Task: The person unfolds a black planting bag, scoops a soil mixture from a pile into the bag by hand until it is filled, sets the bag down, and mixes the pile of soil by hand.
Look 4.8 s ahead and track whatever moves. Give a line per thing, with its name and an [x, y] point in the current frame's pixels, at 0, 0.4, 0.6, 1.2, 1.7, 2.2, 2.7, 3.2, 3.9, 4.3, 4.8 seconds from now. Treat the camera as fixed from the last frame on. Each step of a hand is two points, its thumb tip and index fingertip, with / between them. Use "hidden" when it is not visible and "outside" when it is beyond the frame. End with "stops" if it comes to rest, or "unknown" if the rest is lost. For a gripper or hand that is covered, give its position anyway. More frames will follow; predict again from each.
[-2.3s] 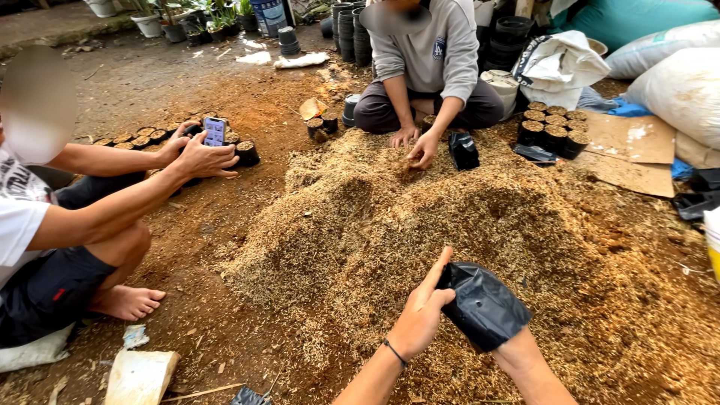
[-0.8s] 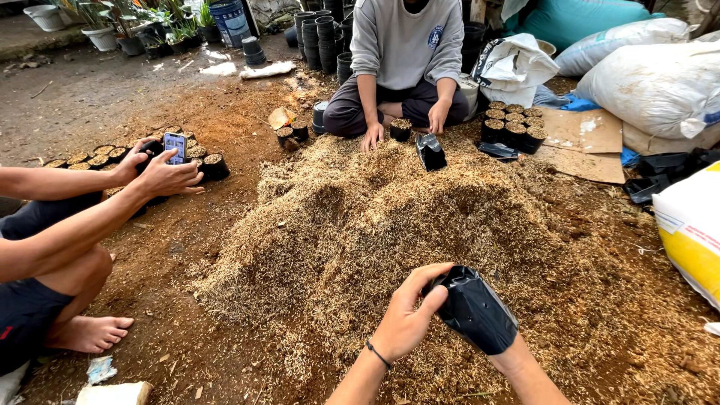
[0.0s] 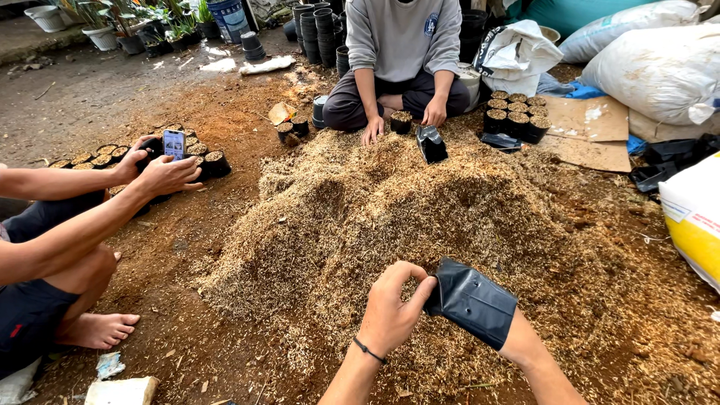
black plastic planting bag: [472, 301] [482, 310] [482, 308] [490, 312] [479, 314] [484, 315] [483, 311] [482, 316] [470, 316] [459, 310] [453, 325]
left hand: [432, 279]/[425, 282] [442, 283]/[454, 259] [444, 284]/[451, 252] [468, 314]/[457, 257] [473, 323]/[458, 256] [457, 302]/[449, 251] [455, 307]/[453, 257] [452, 301]/[458, 263] [437, 283]/[452, 261] [395, 260]/[426, 244] [431, 305]/[436, 265]
right hand: [465, 318]/[464, 298] [477, 312]/[468, 301] [482, 301]/[470, 296] [496, 299]/[482, 289] [474, 302]/[463, 288] [496, 307]/[479, 293] [498, 299]/[481, 288] [492, 299]/[473, 288] [469, 301]/[457, 293] [457, 324]/[449, 308] [450, 322]/[441, 309]

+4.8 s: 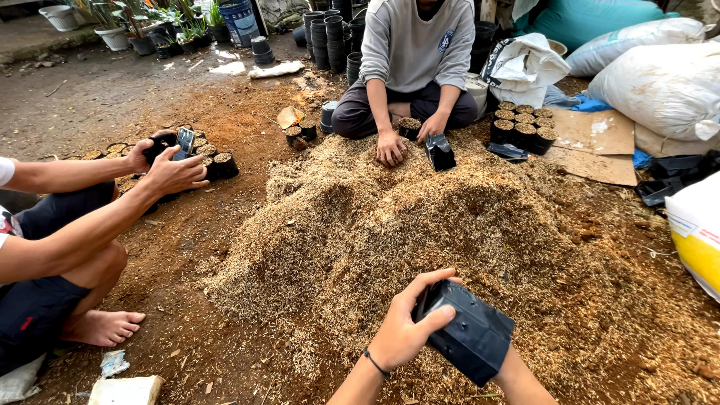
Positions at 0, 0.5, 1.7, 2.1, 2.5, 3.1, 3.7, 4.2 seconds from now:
black plastic planting bag: [467, 332] [467, 342] [446, 325] [461, 322] [452, 315] [427, 298] [392, 264] [408, 264]
left hand: [450, 311]/[453, 271] [448, 306]/[460, 277] [433, 297]/[433, 271] [461, 301]/[451, 274] [444, 288]/[443, 276] [407, 264]/[426, 271] [355, 245]/[382, 238] [378, 244]/[399, 243]
right hand: [461, 330]/[451, 316] [447, 349]/[439, 323] [444, 336]/[434, 320] [445, 321]/[437, 318] [439, 329]/[431, 317] [445, 305]/[432, 295] [466, 223]/[477, 220] [434, 228]/[449, 202]

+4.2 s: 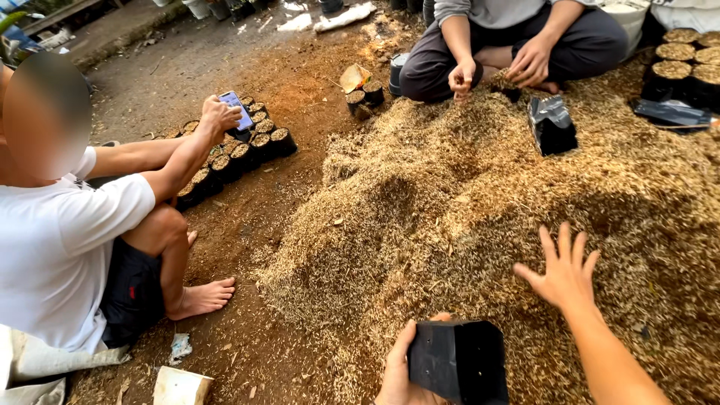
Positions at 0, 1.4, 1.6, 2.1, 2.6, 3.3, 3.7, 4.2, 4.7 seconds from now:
black plastic planting bag: [457, 361] [463, 337] [460, 338] [469, 338] [470, 334] [459, 321] [459, 315] [464, 289] [410, 234]
left hand: [414, 321]/[448, 319] [413, 321]/[465, 314] [410, 323]/[457, 312] [420, 321]/[469, 309] [418, 315]/[476, 307] [407, 313]/[463, 304] [406, 303]/[472, 295] [417, 278]/[471, 263] [374, 239]/[402, 227]
right hand: [516, 263]/[545, 225] [470, 196]/[523, 160] [502, 175]/[558, 138] outside outside [458, 253]/[481, 194] [506, 301]/[539, 263] [499, 316]/[528, 284] [612, 235]/[663, 180]

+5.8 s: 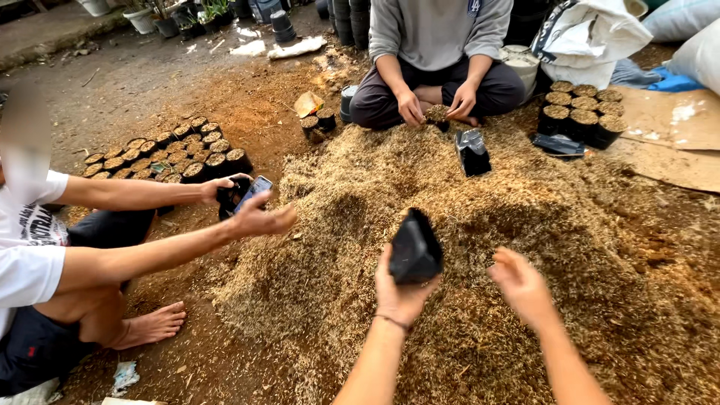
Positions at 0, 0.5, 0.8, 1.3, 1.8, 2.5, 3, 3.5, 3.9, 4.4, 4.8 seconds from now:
black plastic planting bag: [415, 247] [403, 270] [417, 277] [402, 281] [408, 280] [437, 290] [432, 284] [432, 282] [436, 292] [416, 283] [409, 288]
left hand: [389, 247]/[413, 246] [370, 262]/[403, 258] [381, 263]/[416, 261] [370, 270]/[404, 268] [379, 274]/[408, 273] [410, 272]/[440, 272] [405, 270]/[436, 270] [397, 269]/[431, 270] [400, 270]/[434, 269] [393, 269]/[421, 269] [388, 272]/[414, 276]
right hand: [493, 269]/[498, 252] [456, 302]/[482, 274] [442, 314]/[459, 284] [448, 323]/[461, 302] [497, 262]/[511, 269] [471, 248]/[471, 250] [439, 262]/[442, 251] [445, 272]/[460, 253] [456, 268]/[459, 276] [460, 255]/[461, 257] [433, 307]/[458, 281]

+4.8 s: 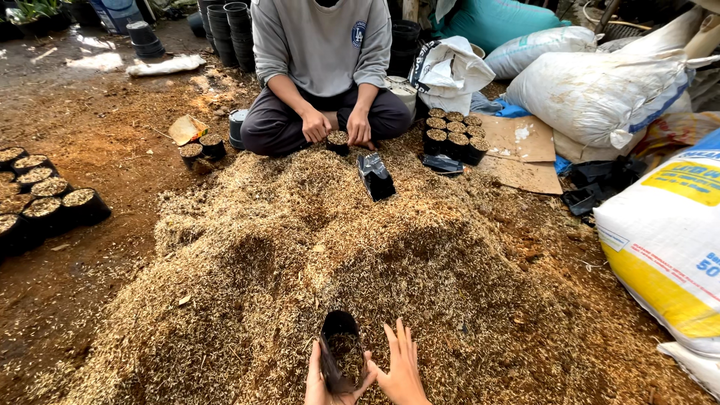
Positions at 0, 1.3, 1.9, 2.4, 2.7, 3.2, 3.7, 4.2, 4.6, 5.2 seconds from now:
black plastic planting bag: [342, 351] [341, 348] [373, 349] [386, 361] [378, 348] [350, 346] [323, 360] [329, 364] [352, 358] [366, 367]
left hand: [316, 338]/[345, 333] [311, 339]/[329, 334] [335, 336]/[361, 330] [356, 342]/[385, 334] [346, 335]/[373, 330] [320, 343]/[342, 340] [300, 355]/[316, 364] [306, 358]/[321, 359] [330, 347]/[341, 353] [348, 344]/[364, 341]
right hand: [369, 360]/[388, 322] [371, 380]/[372, 365] [447, 286]/[440, 280] [422, 312]/[413, 310] [404, 319]/[405, 309] [404, 326]/[417, 313] [407, 355]/[449, 335] [431, 381]/[437, 362] [444, 301]/[433, 305] [398, 312]/[391, 321]

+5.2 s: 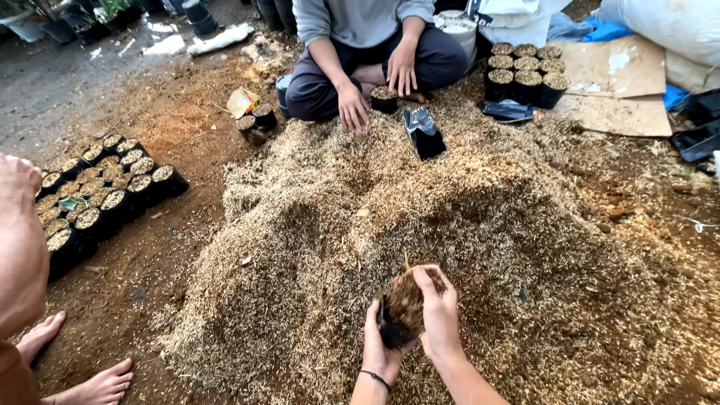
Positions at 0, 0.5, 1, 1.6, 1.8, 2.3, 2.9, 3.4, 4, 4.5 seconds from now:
black plastic planting bag: [394, 321] [383, 307] [360, 331] [370, 335] [373, 333] [377, 324] [404, 311] [389, 308] [375, 313] [373, 315]
left hand: [375, 299]/[395, 296] [357, 295]/[376, 296] [333, 312]/[360, 314] [349, 319]/[370, 322] [351, 318]/[372, 320] [353, 310]/[370, 314] [382, 296]/[398, 296] [366, 296]/[383, 299] [342, 299]/[362, 310] [345, 302]/[357, 312]
right hand: [416, 271]/[411, 280] [384, 299]/[396, 260] [433, 286]/[451, 270] [420, 348]/[436, 313] [422, 349]/[434, 319] [461, 284]/[458, 291] [428, 263]/[426, 266] [392, 275]/[408, 263] [411, 324]/[442, 290] [410, 370]/[413, 341]

